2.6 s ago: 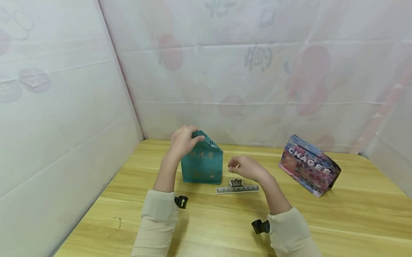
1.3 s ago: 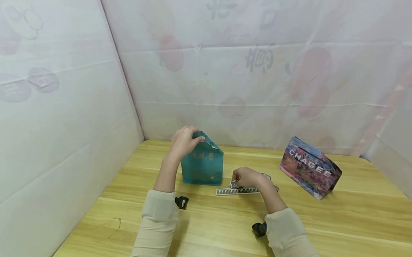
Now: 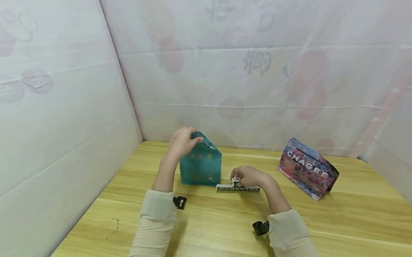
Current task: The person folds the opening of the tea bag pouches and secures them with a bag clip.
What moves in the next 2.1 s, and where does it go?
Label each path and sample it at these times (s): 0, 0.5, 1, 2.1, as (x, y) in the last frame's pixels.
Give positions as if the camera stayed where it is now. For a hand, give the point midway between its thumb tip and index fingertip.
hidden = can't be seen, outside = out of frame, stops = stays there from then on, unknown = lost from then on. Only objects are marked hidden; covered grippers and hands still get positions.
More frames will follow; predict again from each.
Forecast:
white piano-key bag clip: (238, 187) (236, 183) (233, 175) (233, 153)
right hand: (241, 184) (241, 181) (239, 172) (242, 150)

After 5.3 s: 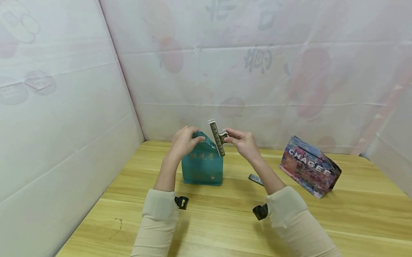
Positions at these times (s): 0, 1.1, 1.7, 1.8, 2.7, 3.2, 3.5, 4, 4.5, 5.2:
white piano-key bag clip: (218, 138) (212, 140) (212, 139) (212, 139) (209, 140) stops
left hand: (210, 137) (210, 139) (198, 135) (197, 135) (198, 135) (197, 135) (194, 142) (198, 152) stops
right hand: (230, 134) (223, 136) (223, 135) (223, 135) (219, 136) (218, 137) (223, 145) (223, 159) stops

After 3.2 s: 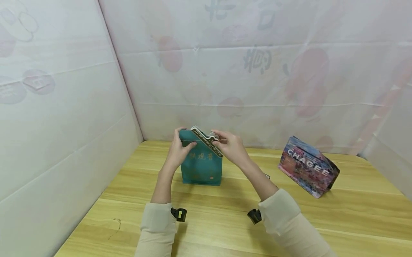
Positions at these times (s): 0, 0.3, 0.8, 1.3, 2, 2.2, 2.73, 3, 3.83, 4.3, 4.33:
left hand: (196, 135) (193, 142) (197, 152) (196, 151) (195, 151) (194, 150) (192, 148) (192, 149) (188, 146) (196, 150) (196, 150)
right hand: (218, 137) (223, 145) (222, 159) (221, 158) (220, 157) (219, 155) (219, 153) (219, 153) (236, 150) (257, 146) (257, 146)

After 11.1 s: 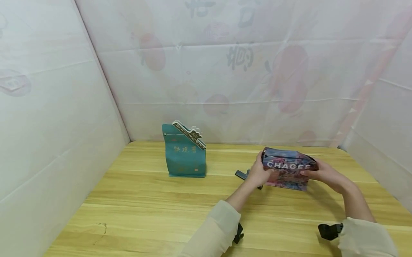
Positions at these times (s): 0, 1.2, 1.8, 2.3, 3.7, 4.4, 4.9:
colorful CHAGEE pouch: (288, 168) (269, 166) (263, 165) (259, 164) (254, 164) stops
black bag clip: (246, 177) (233, 176) (227, 173) (224, 171) stops
left hand: (275, 159) (257, 157) (251, 155) (247, 155) (241, 152) (255, 150) (272, 146)
right hand: (308, 163) (289, 162) (283, 160) (279, 158) (279, 153) (280, 150) (279, 150)

